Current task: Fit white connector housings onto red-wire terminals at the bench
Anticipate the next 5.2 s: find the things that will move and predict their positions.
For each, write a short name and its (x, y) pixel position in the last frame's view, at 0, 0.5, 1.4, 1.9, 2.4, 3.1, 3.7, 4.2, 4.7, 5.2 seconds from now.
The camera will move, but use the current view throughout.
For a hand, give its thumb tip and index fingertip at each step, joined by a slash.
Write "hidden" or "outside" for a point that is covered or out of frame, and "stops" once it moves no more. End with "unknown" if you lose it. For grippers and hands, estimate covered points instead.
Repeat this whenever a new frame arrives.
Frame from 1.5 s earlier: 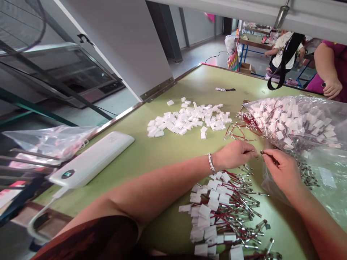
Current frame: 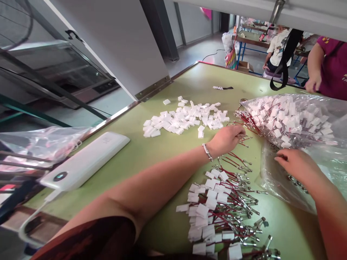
red wire with metal terminals: (243, 134) (255, 149) (255, 161) hidden hidden hidden hidden hidden hidden hidden
red wire with metal terminals: hidden hidden hidden hidden (230, 124) (251, 142) (257, 153) (255, 156) hidden hidden
left hand: (239, 135)/(243, 137) (254, 150)/(252, 154) (249, 161)/(250, 165) (226, 126)/(224, 126) (218, 127)/(223, 127) (250, 143)/(250, 150) (252, 153)/(249, 162) (247, 155)/(251, 155) (243, 131)/(240, 141) (244, 137)/(247, 143)
right hand: (278, 156)/(278, 158) (265, 154)/(265, 155) (258, 161)/(259, 168) (257, 159)/(252, 161) unknown

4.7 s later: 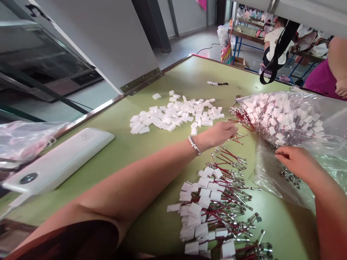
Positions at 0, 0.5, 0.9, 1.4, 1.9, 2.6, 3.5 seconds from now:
red wire with metal terminals: (237, 134) (238, 141) (250, 150) (249, 150) (249, 157) hidden hidden
left hand: (238, 128)/(235, 139) (238, 135)/(242, 140) (248, 151)/(247, 156) (247, 151)/(244, 159) (245, 158)/(242, 163) (234, 140)/(232, 142) (238, 135)/(237, 137)
right hand: (277, 153)/(276, 157) (271, 150)/(271, 154) (256, 153)/(253, 153) (256, 153)/(253, 155) (252, 159)/(253, 167) (265, 149)/(266, 156) (278, 154)/(280, 158)

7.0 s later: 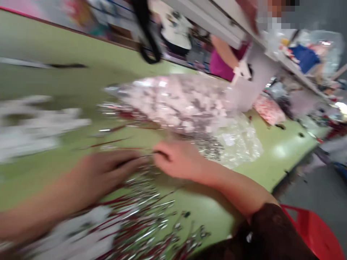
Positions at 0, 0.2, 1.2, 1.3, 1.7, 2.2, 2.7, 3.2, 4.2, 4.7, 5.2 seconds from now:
red wire with metal terminals: (149, 155) (160, 150) (129, 172) hidden hidden hidden hidden hidden hidden hidden hidden
red wire with metal terminals: hidden hidden (141, 149) (143, 153) (100, 126) (147, 153) (147, 155) (152, 162) hidden hidden hidden
left hand: (136, 167)/(138, 173) (152, 156)/(145, 170) (135, 147)/(142, 148) (138, 150)/(139, 153) (84, 120)/(95, 119) (144, 156)/(149, 162) (143, 158)/(146, 167) (145, 166)/(149, 171) (78, 153)/(81, 156) (69, 151)/(90, 151) (101, 131)/(108, 136)
right hand: (161, 154)/(162, 160) (162, 150)/(158, 155) (151, 162)/(151, 170) (168, 147)/(169, 155) (196, 145)/(196, 147) (161, 151)/(160, 152) (158, 154)/(159, 159) (158, 162)/(162, 168) (169, 150)/(168, 151) (185, 137)/(185, 137) (201, 147)/(203, 148)

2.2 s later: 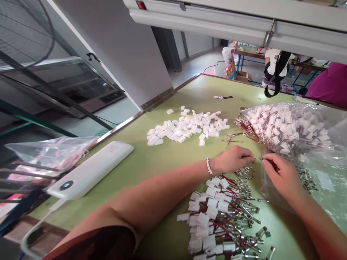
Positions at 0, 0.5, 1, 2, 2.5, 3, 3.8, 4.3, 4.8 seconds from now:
red wire with metal terminals: (254, 158) (256, 160) (255, 166) hidden hidden hidden hidden hidden hidden
red wire with metal terminals: hidden hidden hidden (232, 136) (233, 132) (240, 136) (255, 158) stops
left hand: (253, 159)/(253, 165) (256, 162)/(253, 168) (251, 167)/(250, 171) (223, 143)/(222, 145) (222, 141)/(225, 143) (239, 136)/(239, 139) (256, 158)/(253, 163) (255, 147)/(256, 148) (259, 159)/(258, 163)
right hand: (265, 161)/(262, 161) (263, 163)/(260, 167) (260, 168)/(259, 175) (267, 162)/(262, 162) (280, 156)/(276, 156) (284, 170)/(286, 172) (262, 164)/(257, 163) (263, 158)/(261, 160) (267, 160)/(263, 159)

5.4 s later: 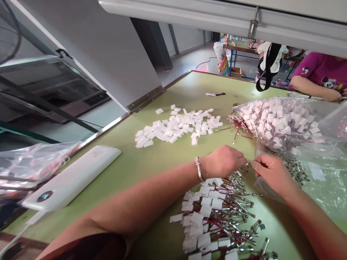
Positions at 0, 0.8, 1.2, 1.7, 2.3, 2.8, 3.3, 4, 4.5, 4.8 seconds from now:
bunch of red wires: hidden hidden (232, 170) (232, 170) (232, 170) (232, 170) (231, 166) (231, 155) (236, 154) (234, 153)
red wire with metal terminals: hidden hidden (234, 155) (240, 147) (247, 155) (247, 158) hidden hidden hidden hidden
left hand: (240, 162)/(238, 168) (238, 162)/(236, 167) (233, 153)/(232, 158) (239, 145)/(238, 153) (247, 155)/(245, 162) (244, 158)/(244, 161) (227, 169)/(237, 150) (232, 144)/(231, 148) (225, 164)/(222, 168) (209, 175)/(212, 181)
right hand: (251, 162)/(255, 174) (248, 161)/(250, 173) (282, 160)/(286, 165) (264, 158)/(266, 162) (254, 158)/(250, 162) (250, 159)/(252, 169) (245, 161)/(244, 158) (247, 172)/(232, 171) (238, 177)/(240, 180) (238, 172)/(239, 172)

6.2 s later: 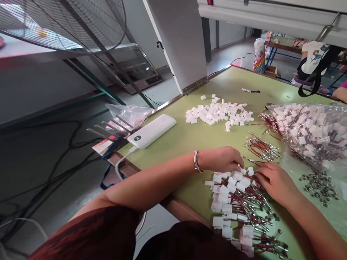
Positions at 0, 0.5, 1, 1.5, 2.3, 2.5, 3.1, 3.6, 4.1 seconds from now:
white connector housing: (228, 129) (228, 129) (228, 129) (229, 129) (249, 152) (250, 155) (252, 162) (244, 164) (244, 164)
red wire with metal terminals: (255, 163) (255, 163) (249, 164) (255, 163) (255, 162) (256, 162) (255, 165) (254, 174) (254, 174)
left hand: (240, 170)/(243, 173) (238, 166)/(241, 167) (241, 161)/(243, 159) (231, 131)/(227, 131) (252, 148)/(251, 150) (252, 151)/(253, 149) (257, 160)/(256, 162) (233, 126)/(236, 125) (238, 126)/(237, 122)
right hand: (257, 172)/(254, 176) (251, 192)/(248, 197) (254, 168)/(250, 170) (259, 163)/(255, 166) (256, 164)/(254, 169) (257, 164)/(255, 169) (255, 164)/(255, 171) (255, 164)/(252, 165) (260, 158)/(258, 159)

